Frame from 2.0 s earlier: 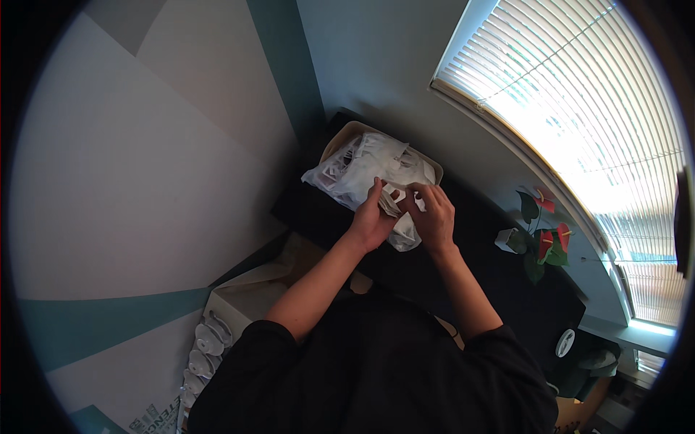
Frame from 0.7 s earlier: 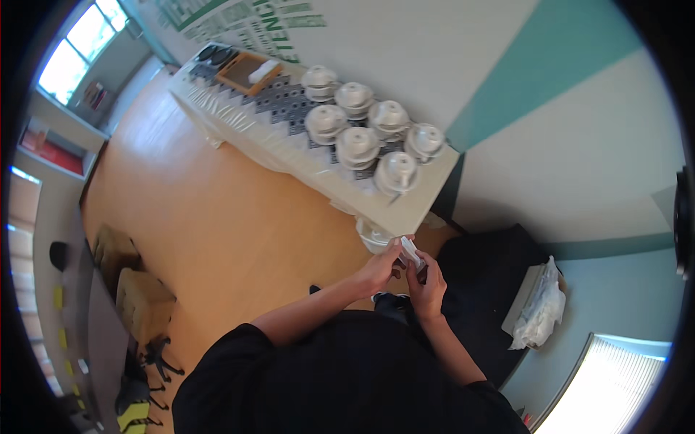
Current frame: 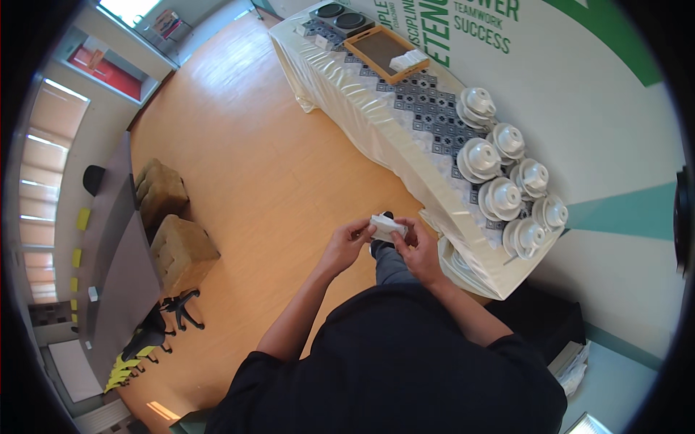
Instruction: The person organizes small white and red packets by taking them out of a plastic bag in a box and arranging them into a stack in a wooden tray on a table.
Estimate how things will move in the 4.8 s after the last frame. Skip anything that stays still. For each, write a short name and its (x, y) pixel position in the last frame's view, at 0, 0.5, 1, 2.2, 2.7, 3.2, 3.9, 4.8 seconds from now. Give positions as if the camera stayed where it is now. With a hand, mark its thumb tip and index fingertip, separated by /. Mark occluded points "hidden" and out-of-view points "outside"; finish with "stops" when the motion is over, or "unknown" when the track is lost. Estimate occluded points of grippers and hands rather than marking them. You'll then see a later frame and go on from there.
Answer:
stack of white packets: (387, 229) (363, 128) (384, 69) (396, 68) stops
left hand: (374, 227)/(378, 221) (354, 138)/(355, 123) (376, 78)/(379, 72) (391, 81)/(395, 70) (388, 83)/(394, 74) (390, 82)/(394, 73) (390, 81)/(392, 79) (386, 72)/(389, 72)
right hand: (394, 235)/(398, 222) (371, 137)/(372, 132) (389, 82)/(395, 77) (399, 82)/(404, 79) (399, 83)/(403, 80) (401, 86)/(403, 82) (406, 121)/(410, 116) (390, 184)/(395, 181)

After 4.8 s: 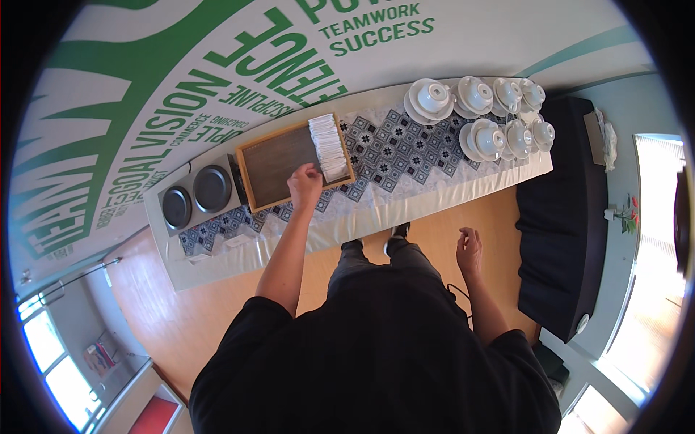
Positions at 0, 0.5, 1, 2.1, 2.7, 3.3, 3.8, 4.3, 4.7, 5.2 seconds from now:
plastic bag of white packets: (609, 143) (609, 143) (609, 143) (609, 143) (609, 143) (599, 145) (599, 148) (605, 151) (608, 153) (613, 171)
left hand: (314, 173)/(312, 167) (386, 226)/(397, 223) (479, 226)/(486, 226) (578, 167)/(584, 168) (603, 136)/(603, 130) (603, 129)/(594, 124) (603, 139)/(597, 129) (609, 145)/(604, 136) (612, 147)/(604, 140) (621, 166)/(614, 159)
right hand: (463, 235)/(463, 229) (482, 269)/(482, 267) (496, 304)/(493, 302) (559, 234)/(556, 234) (611, 169)/(609, 169) (609, 161)/(600, 166) (606, 160)/(602, 162) (610, 160)/(606, 160) (615, 162)/(610, 160) (620, 183)/(612, 186)

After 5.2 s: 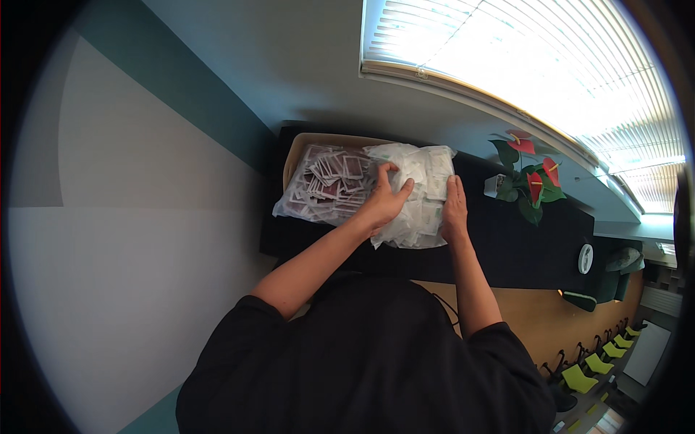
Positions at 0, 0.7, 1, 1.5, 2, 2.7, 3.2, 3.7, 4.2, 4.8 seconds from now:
plastic bag of white packets: (415, 195) (443, 196) (440, 190) (436, 189) (437, 186) (427, 187) stops
stack of red packets: (336, 169) (336, 169) (336, 169) (336, 169) (336, 169) (336, 169) (331, 172) (334, 178) (346, 170) (320, 192)
left hand: (413, 181)/(396, 169) (450, 197)/(429, 175) (444, 195)/(423, 173) (439, 201)/(409, 171) (450, 208)/(426, 176) (309, 180)/(309, 169) (317, 175)/(317, 168) (316, 175)/(313, 164) (329, 175)/(328, 165) (304, 173)/(325, 171)
right hand: (451, 178)/(448, 177) (471, 186)/(467, 185) (465, 184)/(457, 181) (455, 187)/(453, 193) (459, 187)/(461, 192) (332, 184)/(330, 173) (328, 181)/(337, 166) (342, 175)/(345, 165) (348, 171)/(348, 168) (322, 186)/(325, 167)

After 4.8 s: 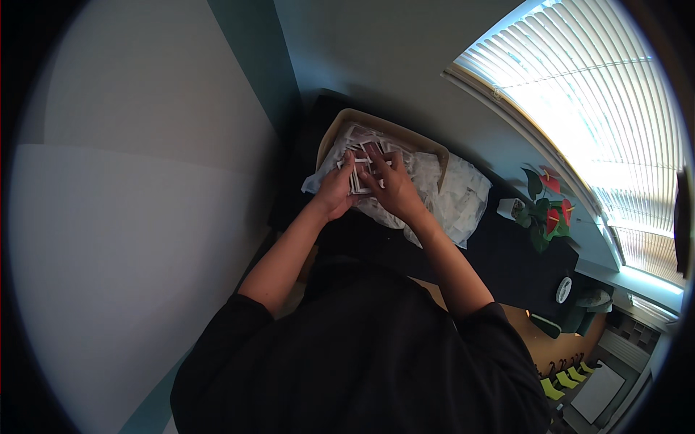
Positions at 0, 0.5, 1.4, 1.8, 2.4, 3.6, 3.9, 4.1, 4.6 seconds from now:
stack of red packets: (359, 176) (341, 172) (345, 176) (355, 180) (342, 174) (339, 174) (341, 174) (351, 176) (337, 172)
left hand: (348, 152)/(367, 155) (336, 147)/(348, 151) (332, 145)/(353, 156) (349, 156)/(366, 160) (344, 155)/(352, 151) (338, 153)/(347, 151) (338, 153)/(351, 151) (343, 150)/(361, 155) (331, 151)/(352, 156)
right hand: (366, 171)/(370, 150) (366, 159)/(371, 150) (386, 167)/(386, 159) (377, 183)/(369, 173) (373, 189)/(375, 166) (397, 156)/(395, 152) (389, 158)/(384, 156) (375, 163)/(371, 161) (382, 159)/(382, 153)

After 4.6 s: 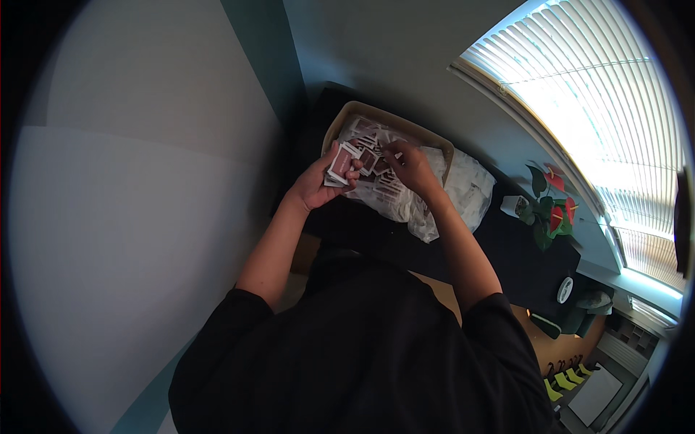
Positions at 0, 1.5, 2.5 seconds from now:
stack of red packets: (341, 165) (394, 240) (376, 414)
left hand: (335, 143)/(356, 149) (411, 238)/(411, 217) (378, 420)/(370, 406)
right hand: (386, 152)/(386, 147) (388, 266)/(383, 225) (379, 415)/(365, 412)

